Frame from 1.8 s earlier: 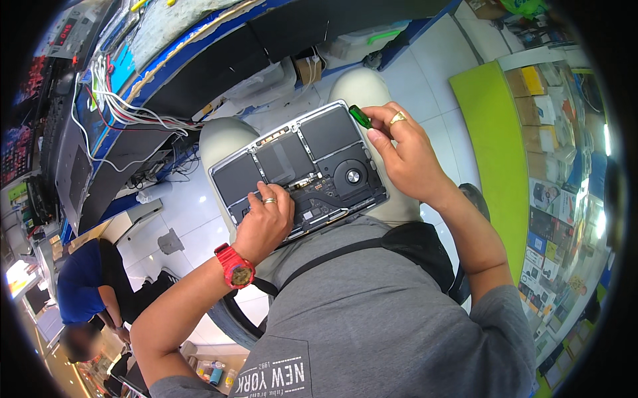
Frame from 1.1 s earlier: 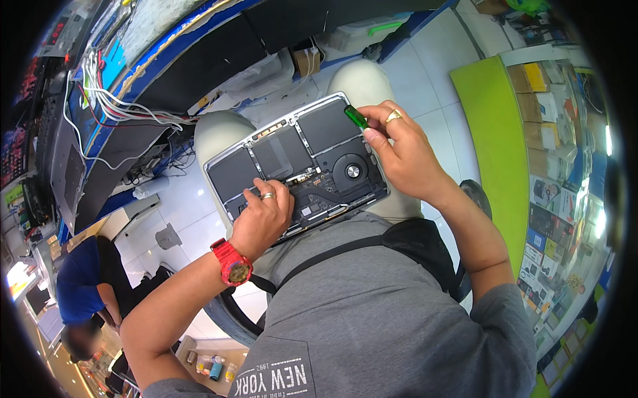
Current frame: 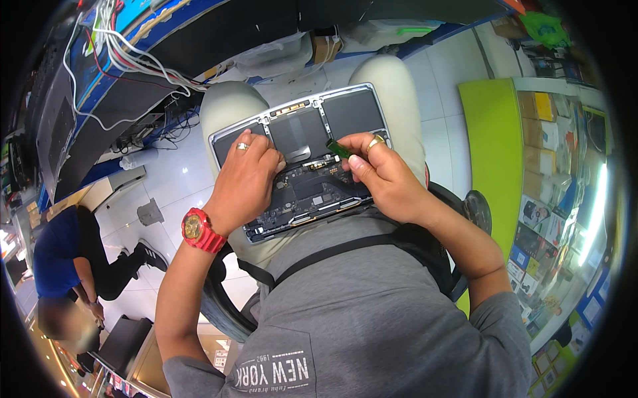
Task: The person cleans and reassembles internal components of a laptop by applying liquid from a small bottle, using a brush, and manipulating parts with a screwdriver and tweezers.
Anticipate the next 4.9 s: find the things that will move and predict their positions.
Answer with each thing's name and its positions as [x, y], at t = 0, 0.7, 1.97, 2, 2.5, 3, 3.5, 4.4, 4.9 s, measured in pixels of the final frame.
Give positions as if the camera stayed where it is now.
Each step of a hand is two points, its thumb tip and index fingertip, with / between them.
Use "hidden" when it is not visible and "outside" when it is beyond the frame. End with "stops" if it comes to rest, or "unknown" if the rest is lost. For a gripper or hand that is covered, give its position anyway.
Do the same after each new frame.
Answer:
green-handled screwdriver: [338, 149] [330, 156] [340, 149] [341, 148] [299, 143] [290, 140] hidden hidden hidden
blue needle-tip squeeze bottle: hidden hidden hidden hidden hidden outside outside outside [335, 144]
black flex cable: [294, 163] [292, 162] [292, 154] [292, 154] [283, 154] [290, 154] [297, 153] [296, 151] [291, 150]
left hand: [274, 166]/[275, 162] [273, 161]/[272, 160] [272, 142]/[269, 147] [272, 142]/[269, 147] [272, 143]/[268, 145] [282, 162]/[277, 153] [288, 155]/[282, 153] [288, 152]/[282, 146] [283, 154]/[278, 148]
right hand: [350, 159]/[336, 146] [342, 165]/[331, 154] [341, 164]/[333, 151] [341, 162]/[333, 148] [296, 155]/[308, 150] [288, 150]/[296, 146] outside outside [344, 159]/[334, 127]

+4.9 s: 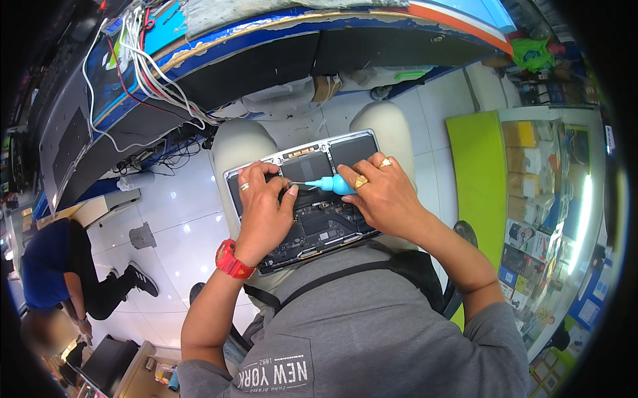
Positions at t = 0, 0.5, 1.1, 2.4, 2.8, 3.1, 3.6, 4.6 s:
blue needle-tip squeeze bottle: [339, 184] [338, 186] [336, 186] [337, 181] [356, 108] outside outside outside
black flex cable: [299, 188] [300, 189] [300, 189] [300, 189] [302, 186] [305, 186] [305, 190] [312, 193]
left hand: [293, 192]/[287, 186] [291, 192]/[288, 186] [291, 192]/[288, 186] [292, 193]/[287, 187] [298, 194]/[291, 188] [297, 192]/[289, 186] [299, 195]/[294, 190] [304, 201]/[299, 196]
right hand: [348, 198]/[341, 169] [349, 198]/[340, 170] [347, 199]/[337, 171] [349, 191]/[340, 167] [343, 133]/[352, 92] outside outside outside

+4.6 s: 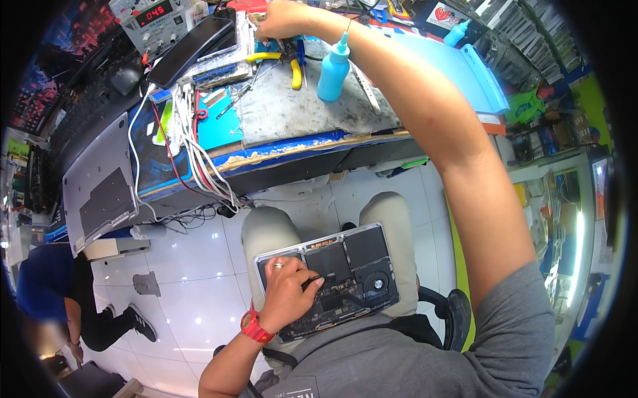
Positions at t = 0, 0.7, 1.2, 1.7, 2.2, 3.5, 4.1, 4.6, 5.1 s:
white toothbrush: hidden hidden hidden [367, 214] [330, 273] [346, 265] [325, 271] [318, 269] [328, 266]
right hand: [245, 36]/[243, 29] [238, 36]/[241, 35] outside/[318, 5] [384, 218]/[372, 224] [343, 261]/[342, 259] [360, 261]/[363, 262] [340, 267]/[344, 266] [334, 264]/[340, 263] [343, 260]/[348, 259]

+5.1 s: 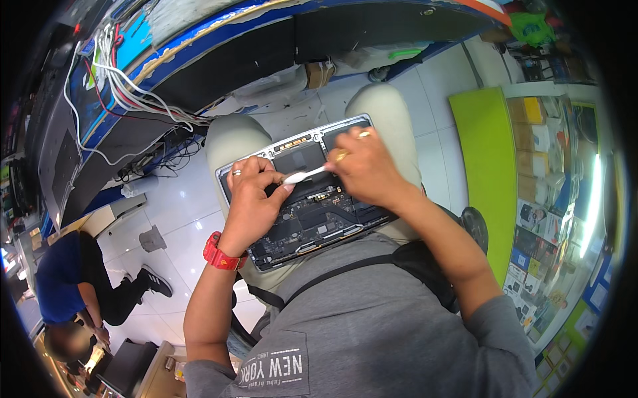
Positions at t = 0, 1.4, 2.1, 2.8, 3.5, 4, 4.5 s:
white toothbrush: [313, 172] [315, 169] [317, 167] [315, 171] [316, 168] [335, 164] [338, 164]
right hand: [331, 164]/[338, 163] [330, 169]/[340, 167] [333, 166]/[341, 167] [328, 170]/[340, 173] [331, 167]/[342, 171] [352, 164]/[360, 173] [355, 164]/[362, 173]

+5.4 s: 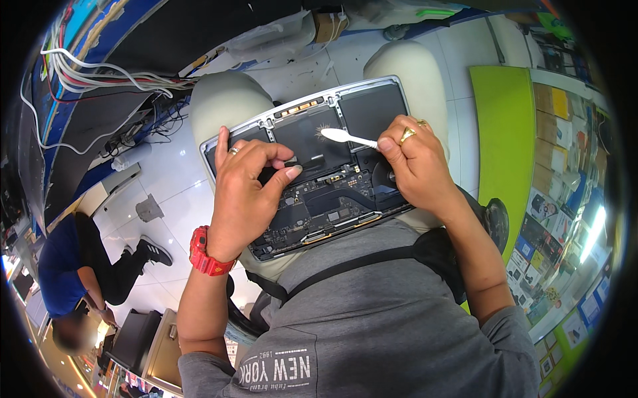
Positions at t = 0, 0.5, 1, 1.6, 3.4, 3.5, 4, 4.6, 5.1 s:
white toothbrush: [357, 139] [357, 140] [356, 141] [355, 147] [324, 143] [343, 129] [378, 113] [328, 161] [321, 171]
left hand: [291, 171]/[286, 159] [290, 169]/[286, 158] [289, 169]/[284, 158] [291, 167]/[285, 156] [289, 163]/[285, 157] [289, 163]/[285, 157] [289, 160]/[285, 153] [289, 145]/[286, 138] [291, 146]/[286, 140]
right hand: [379, 140]/[385, 151] [378, 140]/[385, 152] [377, 141]/[383, 151] [374, 145]/[380, 152] [344, 132]/[353, 131] [358, 127]/[368, 127] [394, 113]/[401, 116] [346, 159]/[358, 154] [344, 163]/[357, 160]

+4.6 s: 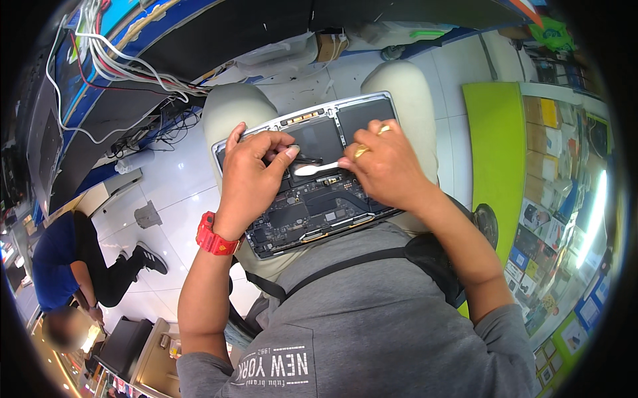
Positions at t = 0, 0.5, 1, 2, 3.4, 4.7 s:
white toothbrush: [326, 167] [320, 176] [323, 174] [367, 168] hidden hidden
left hand: [292, 152]/[289, 145] [293, 153]/[288, 147] [292, 152]/[288, 147] [290, 163]/[289, 155] [235, 168]/[232, 176] [300, 200]/[295, 175]
right hand: [342, 166]/[353, 161] [340, 169]/[352, 166] [346, 166]/[355, 164] [381, 165]/[391, 166] outside [314, 163]/[314, 150]

